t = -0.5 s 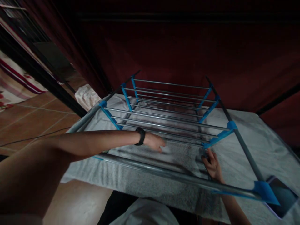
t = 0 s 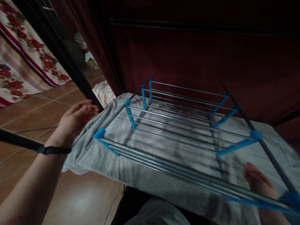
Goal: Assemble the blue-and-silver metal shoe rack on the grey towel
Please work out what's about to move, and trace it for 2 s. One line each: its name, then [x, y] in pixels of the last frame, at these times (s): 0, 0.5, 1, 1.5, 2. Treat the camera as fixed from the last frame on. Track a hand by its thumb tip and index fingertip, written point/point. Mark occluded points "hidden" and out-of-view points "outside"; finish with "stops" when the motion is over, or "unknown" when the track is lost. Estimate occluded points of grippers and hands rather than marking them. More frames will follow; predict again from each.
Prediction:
blue-and-silver metal shoe rack: [177, 128] [171, 124] stops
left hand: [92, 109]/[97, 104] [134, 132]/[134, 130] [134, 132]/[134, 131] [135, 131]/[135, 129] [136, 130]/[137, 127]

